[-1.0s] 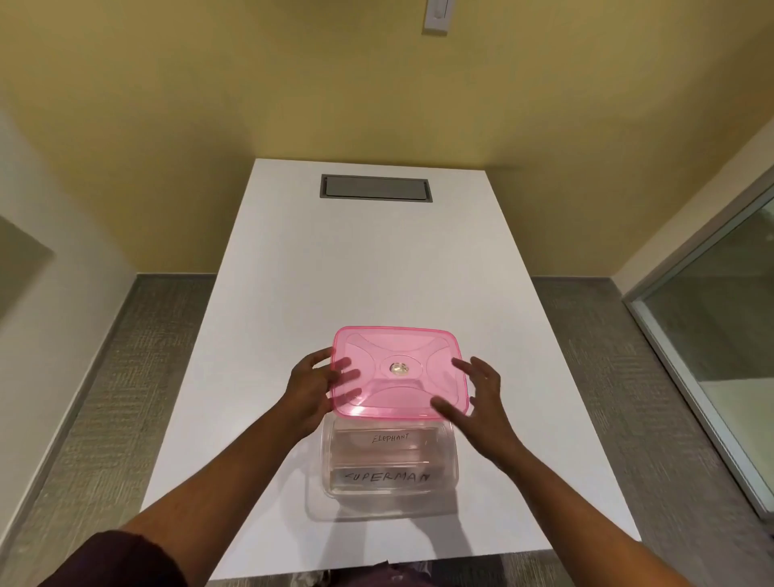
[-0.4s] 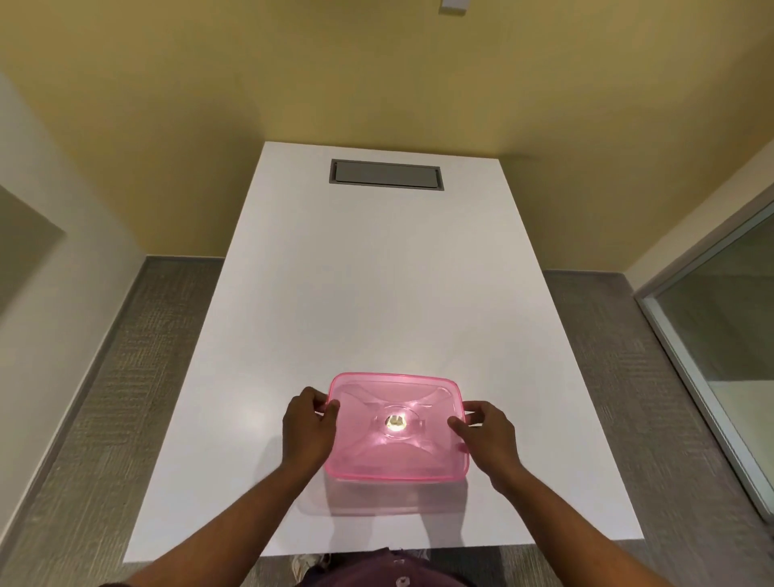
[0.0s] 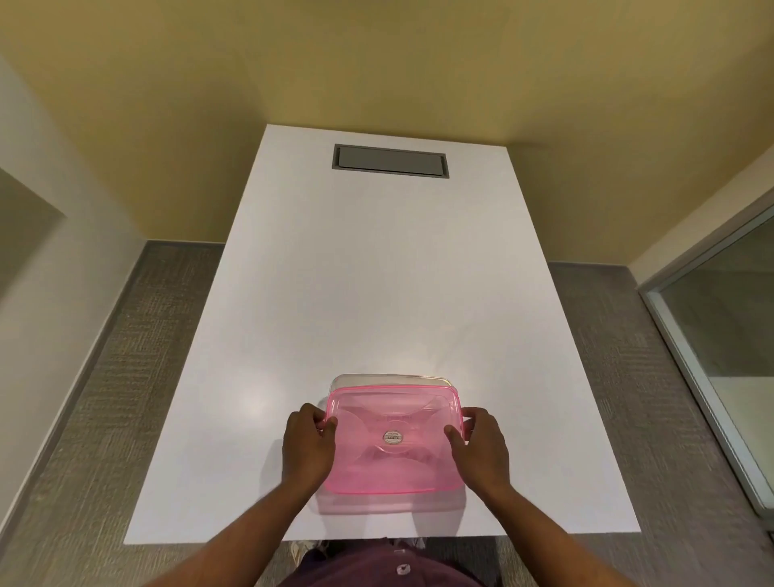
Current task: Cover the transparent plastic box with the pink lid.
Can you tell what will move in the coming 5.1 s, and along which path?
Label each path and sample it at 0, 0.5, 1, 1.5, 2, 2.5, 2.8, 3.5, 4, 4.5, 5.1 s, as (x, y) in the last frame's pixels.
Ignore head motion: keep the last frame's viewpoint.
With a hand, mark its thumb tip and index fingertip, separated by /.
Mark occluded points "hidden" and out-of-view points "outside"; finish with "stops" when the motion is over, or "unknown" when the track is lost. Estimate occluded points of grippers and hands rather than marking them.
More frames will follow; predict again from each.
pink plastic lid: (394, 439) (393, 425) stops
left hand: (330, 420)/(324, 425) (333, 402)/(327, 405) (328, 373)/(328, 389) (331, 368)/(330, 391) (331, 369)/(332, 390) (338, 366)/(332, 383) (346, 364)/(334, 384) (328, 369)/(329, 387) (318, 405)/(327, 421) (324, 406)/(324, 419) (393, 473)/(389, 378)
right hand: (447, 426)/(461, 414) (447, 416)/(458, 407) (461, 385)/(456, 404) (457, 376)/(454, 401) (453, 374)/(455, 400) (444, 365)/(451, 387) (437, 365)/(448, 386) (456, 373)/(452, 393) (458, 402)/(460, 426) (457, 405)/(463, 416) (397, 477)/(397, 376)

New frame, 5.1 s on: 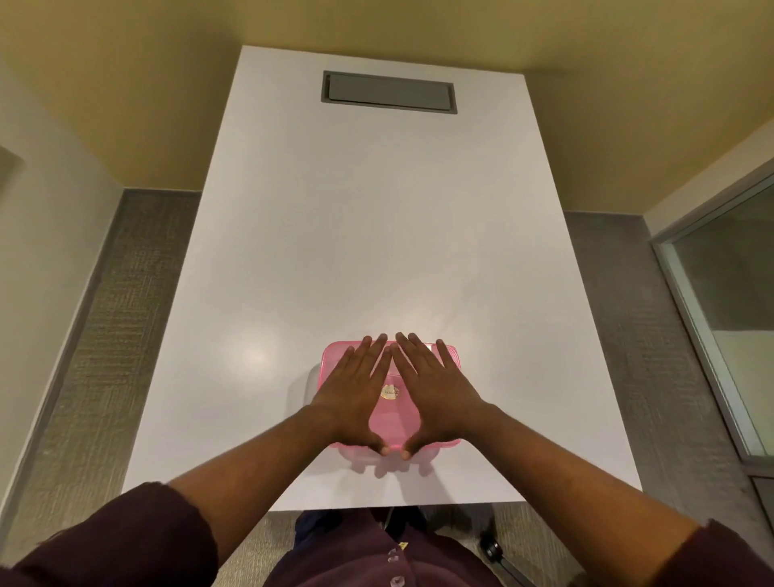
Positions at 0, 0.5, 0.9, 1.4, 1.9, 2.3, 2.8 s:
pink plastic lid: (389, 393) (392, 393) (392, 393) (391, 393) (386, 301) (390, 254) (389, 252)
transparent plastic box: (389, 402) (389, 402) (389, 402) (390, 401) (386, 313) (388, 267) (389, 265)
left hand: (392, 447)/(388, 347) (399, 446)/(389, 341) (398, 443)/(380, 348) (342, 372)/(324, 368) (337, 275)/(324, 287) (342, 226)/(333, 239) (348, 234)/(332, 239)
right hand: (397, 453)/(397, 345) (397, 452)/(396, 341) (397, 447)/(408, 340) (437, 370)/(449, 376) (432, 281)/(445, 285) (432, 235)/(440, 246) (433, 238)/(436, 245)

